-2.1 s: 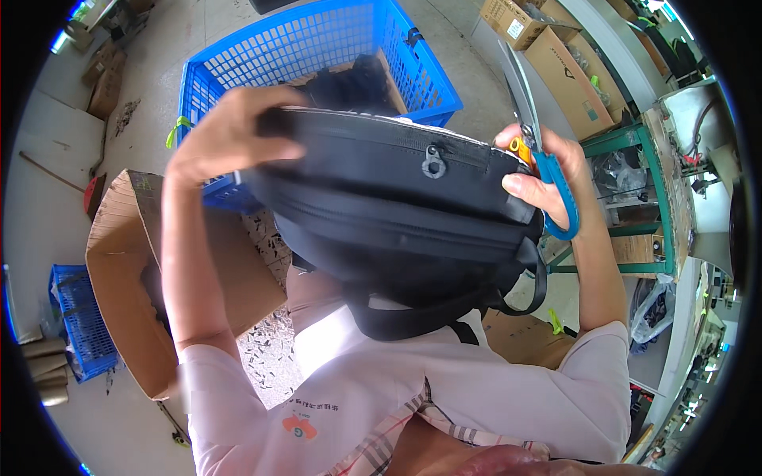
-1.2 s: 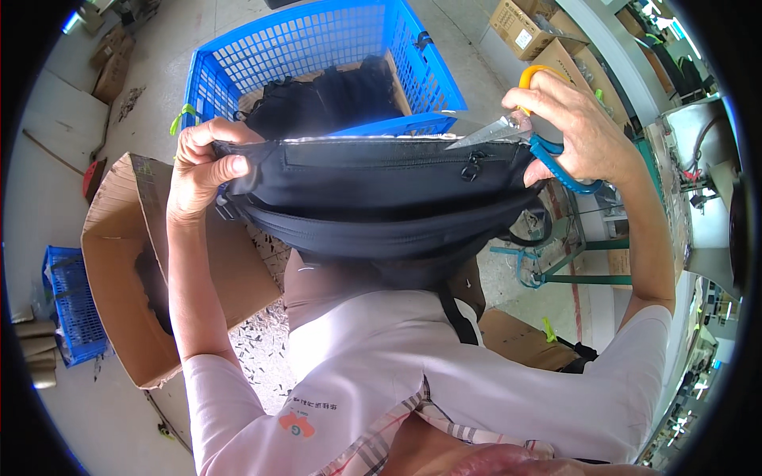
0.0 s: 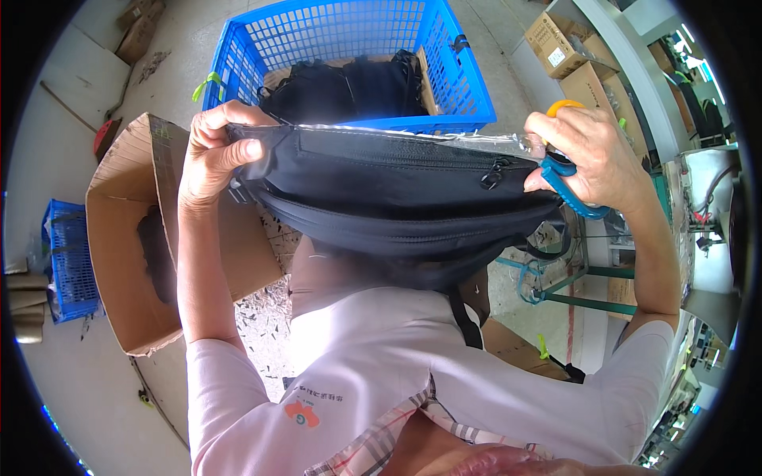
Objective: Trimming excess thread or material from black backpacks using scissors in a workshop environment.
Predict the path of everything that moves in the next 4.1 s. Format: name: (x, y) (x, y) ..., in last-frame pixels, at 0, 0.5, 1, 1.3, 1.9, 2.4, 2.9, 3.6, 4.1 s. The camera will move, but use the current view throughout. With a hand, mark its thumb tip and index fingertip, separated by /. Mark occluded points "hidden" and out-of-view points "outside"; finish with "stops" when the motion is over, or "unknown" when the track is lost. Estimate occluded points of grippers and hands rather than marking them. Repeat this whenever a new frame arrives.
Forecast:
scissors with blue and yellow handles: (539, 150) (529, 156) (519, 143) (495, 147) (455, 146) (443, 151) (385, 140) outside (460, 183)
black backpack: (393, 205) (384, 207) (372, 206) (372, 213) (357, 222) (342, 216) (341, 217) (101, 262) hidden
left hand: (263, 151)/(265, 131) (259, 156)/(260, 132) (263, 161)/(262, 140) (269, 163)/(266, 144) (290, 168)/(284, 149) (293, 174)/(276, 149) (312, 200)/(291, 162) (46, 367)/(45, 350) (197, 127)/(197, 119)
right hand: (530, 190)/(542, 143) (520, 202)/(529, 147) (516, 208)/(520, 136) (498, 216)/(502, 147) (459, 206)/(465, 138) (441, 206)/(447, 141) (387, 202)/(387, 124) outside (453, 195)/(463, 174)

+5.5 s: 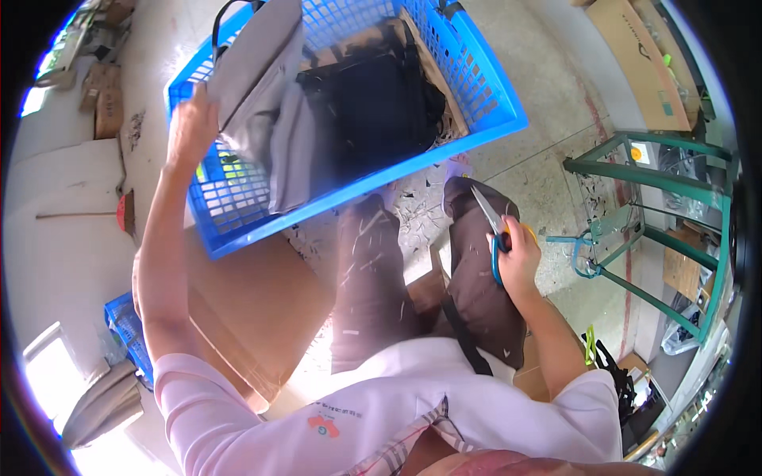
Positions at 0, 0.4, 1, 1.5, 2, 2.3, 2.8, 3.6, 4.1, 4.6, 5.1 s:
scissors with blue and yellow handles: (498, 231) (478, 410) (461, 407) (511, 412) (583, 359) (573, 349) (536, 357) (536, 352) (464, 455) outside outside
black backpack: (272, 101) (255, 338) (352, 373) (358, 381) (358, 369) (354, 349) (334, 331) (323, 365) (339, 410) (333, 426) (327, 418)
right hand: (496, 236)/(508, 217) (401, 437)/(462, 369) (409, 406)/(465, 400) (461, 426)/(499, 386) (533, 389)/(577, 321) (541, 373)/(567, 320) (513, 380)/(534, 333) (510, 375)/(523, 333) (435, 455)/(468, 447) outside (385, 473)/(410, 474)

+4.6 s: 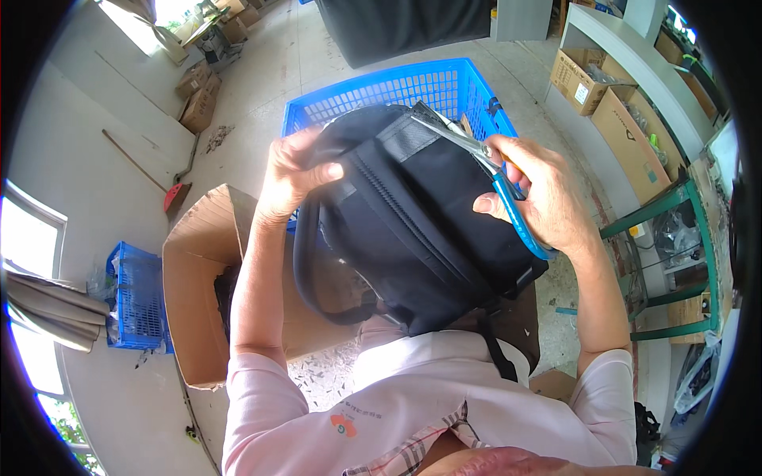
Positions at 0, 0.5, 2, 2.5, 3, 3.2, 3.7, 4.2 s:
scissors with blue and yellow handles: (495, 170) (487, 169) (625, 188) (579, 241) (593, 242) (595, 244) (567, 247) (567, 241)
black backpack: (417, 220) (408, 220) (506, 213) (447, 167) (466, 230) (468, 225) (455, 214) (460, 220)
left hand: (349, 173)/(341, 137) (351, 176)/(345, 140) (440, 130)/(425, 81) (360, 153)/(359, 116) (408, 199)/(413, 162) (404, 198)/(411, 158) (393, 189)/(400, 146) (402, 193)/(407, 150)
right hand: (478, 205)/(497, 158) (470, 204)/(491, 160) (590, 188)/(606, 155) (552, 252)/(562, 217) (566, 279)/(586, 218) (566, 278)/(588, 223) (541, 278)/(567, 236) (541, 272)/(565, 232)

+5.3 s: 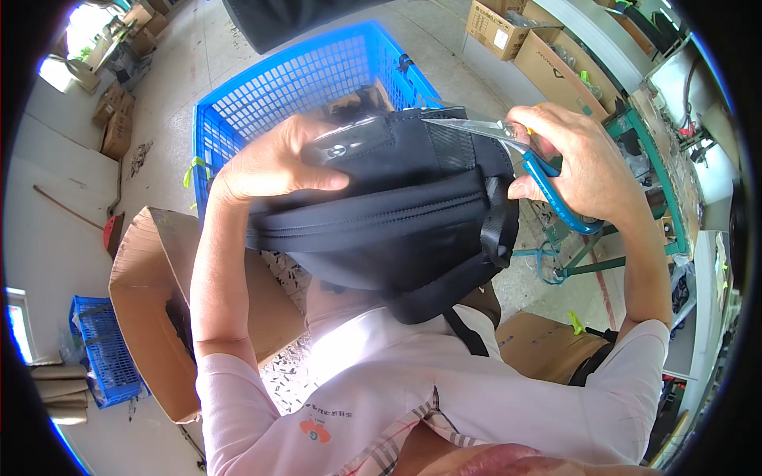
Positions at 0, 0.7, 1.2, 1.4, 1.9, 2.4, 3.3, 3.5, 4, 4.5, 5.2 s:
scissors with blue and yellow handles: (520, 143) (524, 149) (529, 158) (539, 160) (548, 174) (509, 150) (548, 183) (546, 187) (536, 187) (512, 175) (492, 171)
black backpack: (387, 214) (394, 219) (402, 227) (407, 226) (415, 233) (415, 226) (409, 233) (407, 233) (401, 233) (399, 233) (384, 233)
left hand: (351, 187)/(360, 159) (368, 201)/(372, 176) (375, 205)/(373, 188) (382, 207)/(383, 186) (400, 212)/(410, 187) (375, 202)/(391, 139) (269, 175)/(261, 149) (271, 175)/(264, 151) (273, 177)/(266, 155) (274, 183)/(266, 160) (272, 189)/(263, 167)
right hand: (515, 191)/(528, 137) (519, 187)/(532, 143) (524, 197)/(531, 146) (533, 194)/(541, 151) (540, 210)/(544, 162) (494, 198)/(485, 151) (547, 243)/(544, 175) (548, 235)/(552, 181) (531, 228)/(540, 180) (516, 226)/(516, 170) (496, 220)/(498, 168)

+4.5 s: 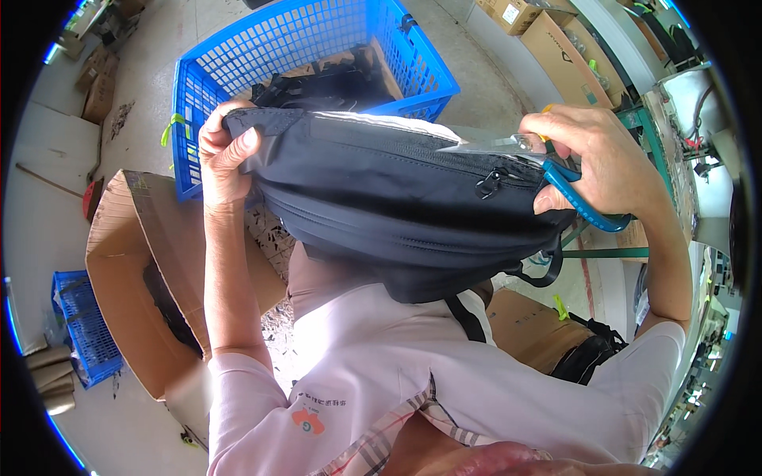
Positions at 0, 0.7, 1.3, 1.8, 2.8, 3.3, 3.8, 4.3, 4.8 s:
scissors with blue and yellow handles: (538, 152) (517, 144) (499, 154) (483, 135) (441, 136) (421, 139) (409, 139) (489, 116) (546, 159)
black backpack: (399, 202) (382, 201) (377, 204) (372, 202) (359, 202) (353, 204) (350, 202) (385, 198) (403, 201)
left hand: (255, 137)/(248, 111) (252, 145)/(244, 119) (257, 151)/(243, 122) (251, 157)/(239, 130) (255, 163)/(245, 138) (254, 168)/(242, 142) (257, 170)/(245, 141) (274, 148)/(266, 117) (271, 146)/(261, 115)
right hand: (536, 210)/(543, 148) (515, 200)/(524, 142) (492, 202)/(508, 147) (485, 192)/(492, 130) (442, 185)/(452, 129) (424, 185)/(430, 130) (410, 183)/(419, 131) (474, 177)/(474, 115) (536, 206)/(546, 147)

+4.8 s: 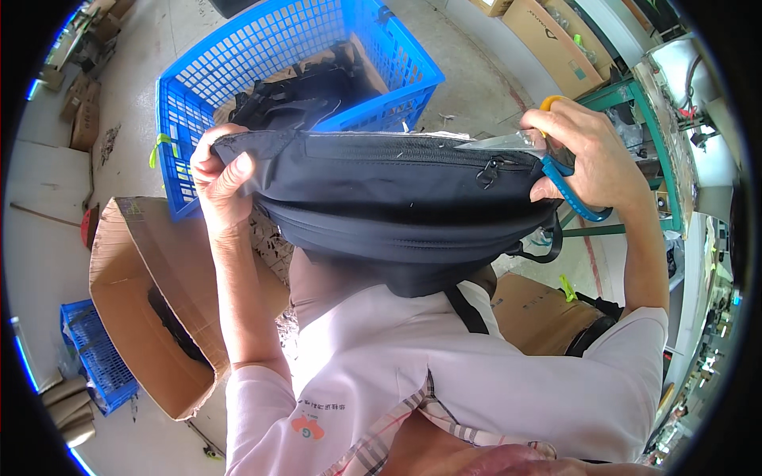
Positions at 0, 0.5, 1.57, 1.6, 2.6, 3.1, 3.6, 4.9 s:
scissors with blue and yellow handles: (539, 148) (523, 151) (530, 110) (530, 101) (443, 115) (569, 71) (566, 171) (428, 131)
black backpack: (393, 205) (388, 206) (397, 207) (398, 208) (415, 219) (413, 213) (410, 209) (370, 204)
left hand: (250, 165)/(237, 133) (249, 167)/(236, 137) (252, 170)/(237, 138) (253, 170)/(238, 138) (265, 170)/(250, 133) (273, 167)/(259, 134) (265, 166)/(251, 131) (285, 155)/(265, 124)
right hand: (532, 198)/(538, 135) (515, 199)/(522, 145) (512, 162)/(510, 115) (507, 161)/(501, 110) (449, 173)/(403, 120) (526, 96)/(492, 39) (565, 227)/(566, 149) (437, 203)/(427, 106)

